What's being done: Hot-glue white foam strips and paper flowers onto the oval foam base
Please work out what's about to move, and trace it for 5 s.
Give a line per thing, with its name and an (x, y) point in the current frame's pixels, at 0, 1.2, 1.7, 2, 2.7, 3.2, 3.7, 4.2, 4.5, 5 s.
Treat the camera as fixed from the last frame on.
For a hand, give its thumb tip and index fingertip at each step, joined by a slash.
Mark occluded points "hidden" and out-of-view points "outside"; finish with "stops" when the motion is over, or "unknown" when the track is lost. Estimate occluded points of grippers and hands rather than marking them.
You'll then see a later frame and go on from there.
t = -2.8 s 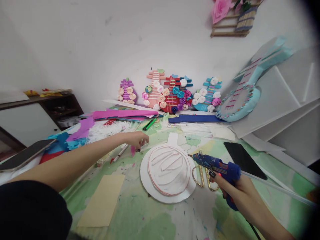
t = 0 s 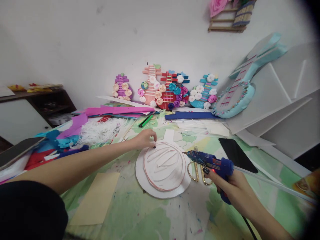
blue hot glue gun: (214, 164) (213, 164) (213, 165) (212, 164) (208, 165) (207, 165) (214, 155) (217, 153) (225, 149) (229, 147)
small pink paper scrap: hidden hidden (135, 143) (144, 141) (167, 155) (164, 157) stops
small light blue scrap: hidden hidden hidden hidden hidden hidden hidden hidden (185, 132) (163, 151)
left hand: (155, 146)/(156, 142) (158, 140)/(157, 134) (130, 142)/(134, 141) (139, 144)/(140, 143) (163, 154)/(165, 155) (157, 148)/(160, 149) (157, 141)/(160, 142) (190, 136)/(189, 133) (186, 134)/(186, 136) (164, 141)/(166, 146)
right hand: (205, 170)/(210, 180) (205, 169)/(206, 176) (205, 170)/(207, 179) (204, 170)/(207, 178) (201, 170)/(199, 173) (200, 170)/(197, 168) (209, 157)/(209, 168) (213, 154)/(210, 164) (220, 150)/(216, 161) (225, 148)/(219, 158)

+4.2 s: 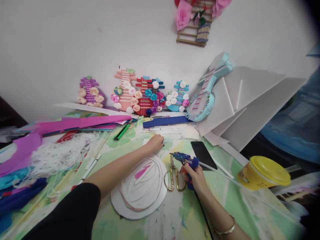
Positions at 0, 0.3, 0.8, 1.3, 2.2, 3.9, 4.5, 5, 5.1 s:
blue hot glue gun: (186, 161) (192, 157) (195, 156) (201, 153) (197, 155) hidden (184, 163) stops
small light blue scrap: hidden (162, 140) (140, 166) stops
thin white foam strip: hidden hidden hidden (178, 151) (143, 150) (151, 166) (148, 171) hidden hidden
left hand: (166, 144)/(166, 141) (163, 142)/(163, 144) (140, 157)/(142, 161) (174, 153)/(179, 155) (141, 148)/(143, 150) (151, 164)/(148, 161) (147, 170)/(149, 171) (142, 174)/(145, 174) (134, 170)/(138, 169)
right hand: (183, 163)/(182, 172) (188, 160)/(186, 169) (191, 157)/(188, 166) (197, 155)/(194, 164) (194, 157)/(190, 165) unknown

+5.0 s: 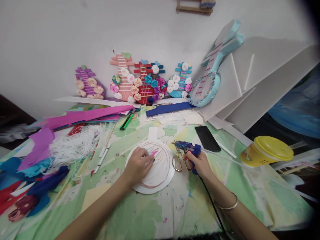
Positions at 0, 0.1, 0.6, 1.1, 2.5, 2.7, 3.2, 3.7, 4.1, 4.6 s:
left hand: (151, 159)/(154, 158) (143, 155)/(147, 154) (149, 154)/(147, 157) (146, 155)/(146, 157) (157, 161)/(162, 159) (157, 163)/(161, 160) (157, 162)/(159, 158) (157, 163)/(160, 158) (150, 165)/(155, 156) (93, 198)/(96, 190)
right hand: (186, 151)/(186, 160) (186, 152)/(187, 160) (185, 152)/(186, 159) (185, 153)/(186, 158) (183, 154)/(185, 160) (183, 154)/(185, 161) (183, 155)/(184, 161) (183, 155)/(184, 162) (183, 155)/(185, 160) (179, 160)/(180, 156)

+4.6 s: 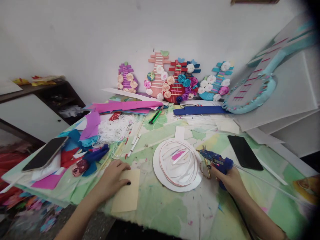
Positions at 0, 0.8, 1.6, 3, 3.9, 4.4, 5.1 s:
blue hot glue gun: (218, 161) (217, 162) (219, 171) (237, 164) (236, 166) (314, 224) (316, 222)
small white foam piece: hidden (135, 138) (188, 164) (181, 166) (181, 169) stops
left hand: (126, 178)/(129, 171) (136, 140)/(135, 141) (188, 166)/(188, 163) (182, 169)/(182, 173) (181, 179)/(185, 166) (167, 154)/(166, 140) (167, 156)/(160, 138)
right hand: (210, 167)/(210, 164) (212, 166)/(211, 170) (213, 178)/(211, 184) (227, 169)/(223, 175) (225, 170)/(221, 176) (299, 228)/(310, 234) (307, 218)/(314, 221)

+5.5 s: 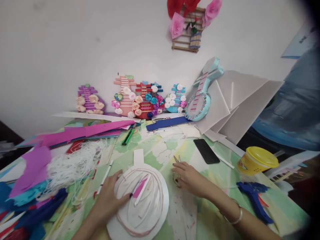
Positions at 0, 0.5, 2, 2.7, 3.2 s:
oval white foam base: (139, 202) (149, 183) (139, 164) stops
gold scissors: (178, 173) (189, 176) hidden hidden hidden
left hand: (126, 189)/(121, 171) (137, 172)/(134, 159) unknown
right hand: (181, 179)/(174, 175) (175, 150)/(177, 147) (114, 125)/(113, 122) (98, 138)/(97, 134) unknown

